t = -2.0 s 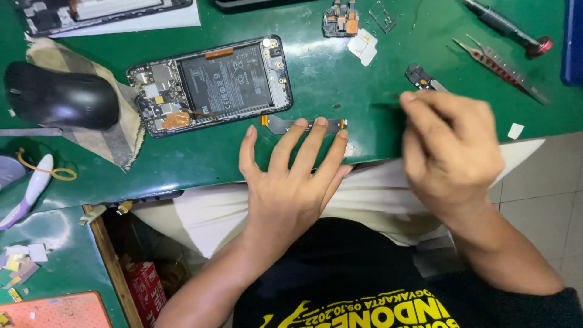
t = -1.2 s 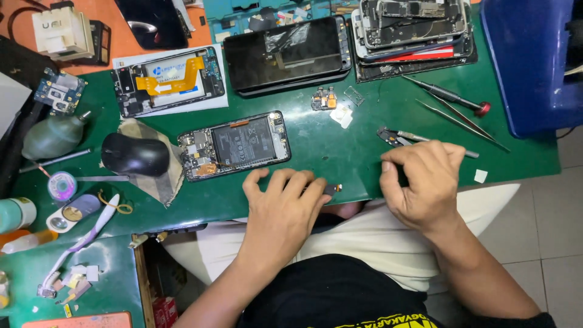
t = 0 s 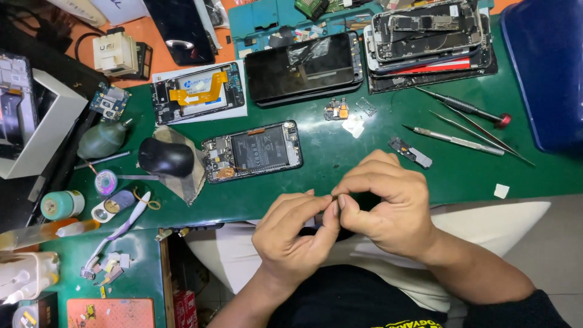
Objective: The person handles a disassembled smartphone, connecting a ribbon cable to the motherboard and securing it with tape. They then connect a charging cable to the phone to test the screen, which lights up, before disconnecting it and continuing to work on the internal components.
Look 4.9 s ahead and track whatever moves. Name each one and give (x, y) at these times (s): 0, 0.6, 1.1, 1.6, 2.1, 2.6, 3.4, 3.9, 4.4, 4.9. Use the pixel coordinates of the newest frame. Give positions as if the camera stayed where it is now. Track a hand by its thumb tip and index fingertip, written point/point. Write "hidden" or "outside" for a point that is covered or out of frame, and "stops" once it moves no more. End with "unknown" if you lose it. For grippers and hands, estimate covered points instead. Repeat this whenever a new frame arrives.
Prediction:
black ribbon cable with orange ends: (326, 214) (340, 230) (351, 228) (316, 214) (299, 216) (309, 230) (326, 267) (327, 274) stops
left hand: (335, 203)/(328, 203) (339, 209)/(335, 210) (352, 232)/(354, 228) (344, 239)/(321, 187) (332, 215)/(332, 227) (348, 222)/(343, 227) (330, 261)/(342, 247) (337, 249)/(340, 246) (340, 248)/(340, 245) (335, 249)/(338, 246)
right hand: (334, 195)/(336, 198) (385, 182)/(383, 189) (363, 226)/(359, 221) (364, 192)/(357, 199) (364, 201)/(364, 205) (350, 215)/(352, 219) (353, 235)/(360, 227) (351, 233)/(357, 229) (350, 233)/(353, 225) (348, 228)/(358, 227)

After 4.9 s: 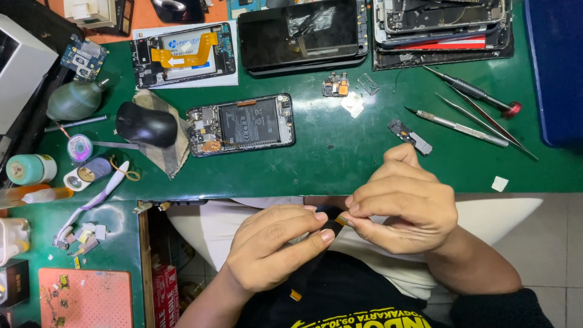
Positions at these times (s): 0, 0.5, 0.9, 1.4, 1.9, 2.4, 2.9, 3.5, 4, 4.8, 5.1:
black ribbon cable with orange ends: (314, 259) (314, 262) (316, 258) (311, 257) (310, 245) (383, 281) (377, 273) (337, 281) (329, 275) (316, 264) (312, 268)
opened blue smartphone with exposed battery: (241, 126) (241, 126) (241, 126) (241, 126) (242, 127) (257, 143) (322, 245) (304, 279) (303, 278) (292, 285) (293, 287)
left hand: (325, 235)/(329, 231) (326, 237)/(330, 233) (328, 236)/(329, 231) (323, 236)/(328, 232) (265, 154)/(252, 103) (266, 172)/(249, 130) (315, 233)/(324, 212) (293, 266)/(311, 252) (293, 266)/(311, 246) (298, 270)/(306, 271) (300, 273)/(306, 275)
right hand: (341, 213)/(352, 212) (341, 219)/(347, 214) (343, 220)/(348, 213) (349, 224)/(340, 216) (353, 234)/(350, 224) (420, 266)/(416, 258) (387, 248)/(388, 225) (352, 266)/(361, 248) (343, 261)/(348, 246) (318, 257)/(331, 243) (325, 258)/(327, 239)

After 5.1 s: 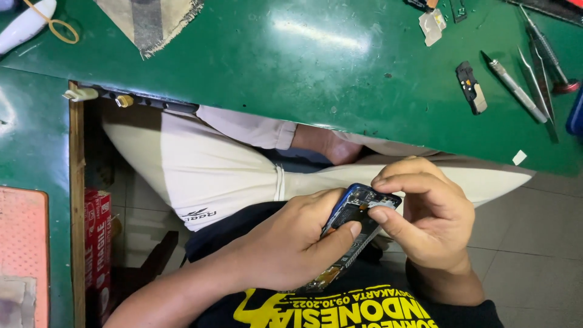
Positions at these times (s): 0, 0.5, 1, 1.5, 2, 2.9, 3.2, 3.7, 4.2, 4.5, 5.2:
black ribbon cable with orange ends: (353, 217) (353, 220) (347, 222) (332, 236) (348, 180) (355, 217) (357, 221) (355, 223) (348, 224) stops
opened blue smartphone with exposed battery: (344, 239) (342, 237) (335, 236) (341, 242) (323, 159) (342, 198) (345, 202) (338, 211) stops
left hand: (357, 222)/(353, 225) (355, 228)/(352, 226) (352, 233)/(358, 215) (362, 211)/(376, 187) (344, 186)/(359, 162) (354, 204)/(355, 161) (357, 206)/(356, 164) (349, 210)/(351, 161) (331, 224)/(349, 166) (331, 229)/(352, 164) (338, 227)/(346, 160)
right hand: (375, 207)/(380, 186) (366, 203)/(378, 189) (357, 205)/(359, 186) (364, 196)/(355, 175) (361, 221)/(377, 189) (343, 248)/(365, 165) (344, 250)/(369, 169) (340, 246)/(358, 174) (325, 266)/(340, 185) (326, 263)/(339, 185) (327, 230)/(334, 181)

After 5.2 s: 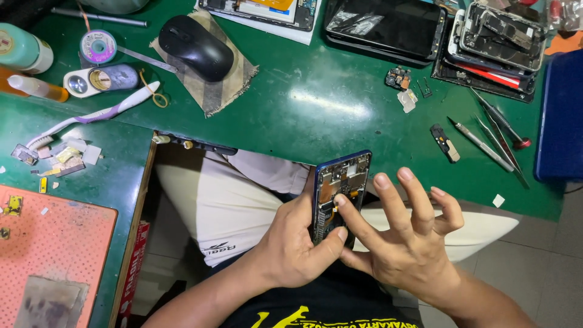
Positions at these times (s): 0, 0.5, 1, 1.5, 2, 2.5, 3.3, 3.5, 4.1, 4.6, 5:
black ribbon cable with orange ends: (348, 228) (349, 233) (344, 234) (346, 196) (376, 203) (388, 182) (361, 153) (359, 154) (377, 147) (369, 142) (365, 143)
opened blue smartphone with exposed battery: (340, 208) (344, 208) (342, 212) (328, 185) (365, 205) (380, 185) (355, 156) (353, 156) (363, 151) (357, 145) (355, 145)
braided charging cable with blue LED: hidden hidden hidden hidden hidden hidden outside outside outside (551, 181) (556, 179)
left hand: (341, 229)/(346, 183) (339, 234)/(346, 198) (340, 243)/(351, 194) (319, 211)/(329, 163) (341, 231)/(320, 102) (397, 219)/(413, 165) (368, 188)/(387, 133) (363, 190)/(385, 129) (372, 184)/(398, 121) (385, 185)/(414, 159) (428, 229)/(423, 210)
right hand: (334, 238)/(338, 199) (329, 255)/(345, 207) (342, 249)/(342, 212) (320, 264)/(340, 227) (418, 250)/(400, 233) (444, 211)/(424, 199) outside outside (571, 216)/(569, 217) (490, 242)/(464, 230) (455, 207)/(428, 186)

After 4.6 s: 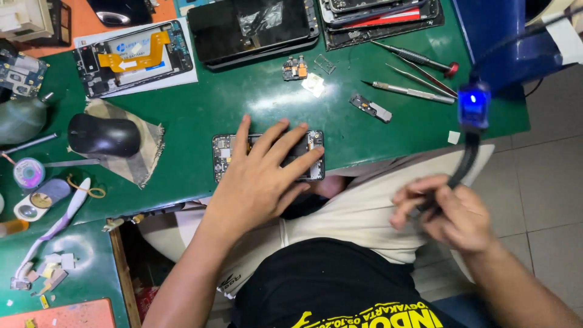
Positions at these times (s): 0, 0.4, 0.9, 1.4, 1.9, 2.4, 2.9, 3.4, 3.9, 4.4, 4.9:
opened blue smartphone with exposed battery: (269, 157) (267, 158) (267, 158) (267, 158) (268, 160) (267, 159) (267, 159) (265, 164) (266, 131) (263, 138) (271, 139)
braided charging cable with blue LED: (474, 107) (461, 112) (478, 123) (461, 142) (473, 124) (470, 127) (465, 128) (464, 130) (473, 125) (474, 129) (471, 132)
left hand: (309, 183)/(319, 149) (352, 215)/(338, 200) (349, 214)/(328, 197) (331, 227)/(297, 221) (255, 201)/(231, 163) (243, 191)/(211, 134) (244, 192)/(206, 126) (243, 204)/(212, 135) (225, 155)/(212, 123) (229, 157)/(222, 135) (230, 153)/(225, 137)
right hand: (440, 193)/(413, 189) (389, 174)/(355, 164) (392, 177)/(363, 154) (346, 230)/(338, 218) (342, 156)/(336, 153) (337, 156)/(331, 153) (331, 153)/(325, 149) (296, 180)/(291, 162) (309, 129)/(308, 112) (310, 135)/(303, 121) (305, 143)/(301, 100)

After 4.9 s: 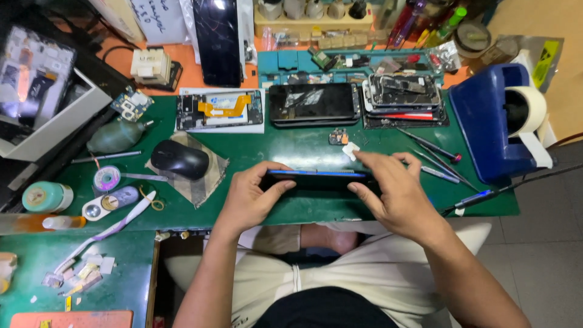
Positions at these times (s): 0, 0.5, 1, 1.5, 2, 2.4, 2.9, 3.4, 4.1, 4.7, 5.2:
opened blue smartphone with exposed battery: (320, 180) (314, 177) (312, 178) (313, 178) (312, 179) (312, 178) (309, 181) (310, 182) (311, 179) (314, 192) (317, 196)
left hand: (292, 184)/(290, 171) (289, 178)/(286, 162) (285, 177)/(284, 164) (277, 169)/(282, 163) (277, 169)/(282, 164) (277, 171)/(282, 165) (279, 172)/(284, 166) (279, 172)/(284, 167) (279, 171)/(283, 167) (291, 197)/(294, 202) (301, 199)/(299, 200)
right hand: (351, 186)/(354, 154) (295, 279)/(301, 278) (305, 263)/(310, 265) (304, 262)/(305, 262) (347, 225)/(345, 218) (351, 208)/(348, 204) (354, 209)/(352, 204) (356, 205)/(354, 202) (354, 202)/(352, 199) (344, 192)/(342, 186) (344, 195)/(345, 191)

